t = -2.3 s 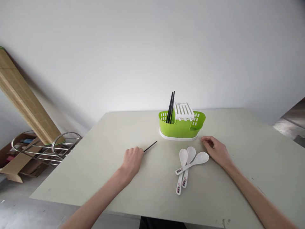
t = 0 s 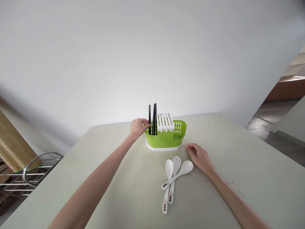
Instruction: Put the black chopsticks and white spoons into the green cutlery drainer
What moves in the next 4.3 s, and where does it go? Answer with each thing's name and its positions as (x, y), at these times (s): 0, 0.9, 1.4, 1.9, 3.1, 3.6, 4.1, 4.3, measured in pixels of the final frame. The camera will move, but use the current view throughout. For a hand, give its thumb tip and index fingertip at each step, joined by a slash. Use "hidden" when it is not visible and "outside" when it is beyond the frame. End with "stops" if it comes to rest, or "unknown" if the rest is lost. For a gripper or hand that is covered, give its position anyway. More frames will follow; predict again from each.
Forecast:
white spoon: (178, 174) (178, 174) (189, 167) (175, 155) (146, 125) stops
left hand: (152, 125)/(150, 124) (170, 168)/(170, 167) (193, 173)/(190, 162) (184, 145)/(180, 133) (146, 126)/(143, 120) (124, 140)/(124, 142) (116, 147)/(118, 150) (113, 147)/(116, 149)
right hand: (189, 149)/(186, 149) (190, 149)/(187, 148) (190, 148)/(187, 147) (191, 147)/(187, 147) (190, 148)/(187, 147) (189, 148)/(186, 147) (176, 157)/(176, 159) (180, 157)/(182, 161)

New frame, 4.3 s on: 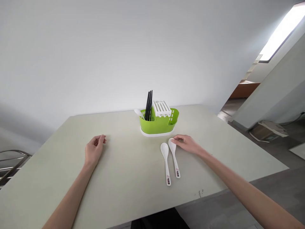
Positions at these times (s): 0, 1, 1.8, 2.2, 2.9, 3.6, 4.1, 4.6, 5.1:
white spoon: (174, 157) (137, 108) (138, 117) (137, 117) (132, 118) stops
white spoon: (166, 163) (166, 163) (166, 163) (166, 163) (166, 163) (163, 164) (149, 103) (139, 116) (139, 121)
left hand: (105, 136)/(106, 138) (108, 138)/(109, 142) (109, 139)/(110, 142) (109, 139)/(110, 143) (109, 140)/(110, 143) stops
right hand: (173, 140)/(174, 144) (146, 101)/(146, 105) (145, 118)/(144, 119) (145, 118)/(142, 117) (144, 123)/(141, 120) (161, 144)/(162, 147) (166, 91)/(164, 91) (150, 113)/(147, 116) (151, 121)/(148, 123)

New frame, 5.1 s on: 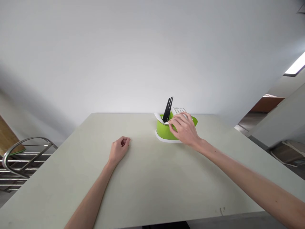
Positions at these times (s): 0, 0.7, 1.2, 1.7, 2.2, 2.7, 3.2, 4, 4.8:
white spoon: (168, 123) (175, 123) stops
green cutlery drainer: (175, 128) (175, 128) (176, 127) (183, 126) (185, 123) stops
left hand: (130, 139)/(130, 143) (129, 139)/(129, 143) (126, 140)/(126, 143) (115, 140)/(115, 142) (111, 144)/(112, 147) (112, 144)/(112, 145) (115, 144)/(114, 146) (123, 150)/(122, 150) (123, 151)/(123, 152)
right hand: (172, 124)/(168, 126) (173, 129)/(173, 113) (177, 128)/(176, 113) (186, 126)/(186, 114) (199, 137)/(202, 121) (200, 145)/(204, 137) (198, 147)/(200, 142) (192, 150)/(194, 142) (193, 134)/(197, 124)

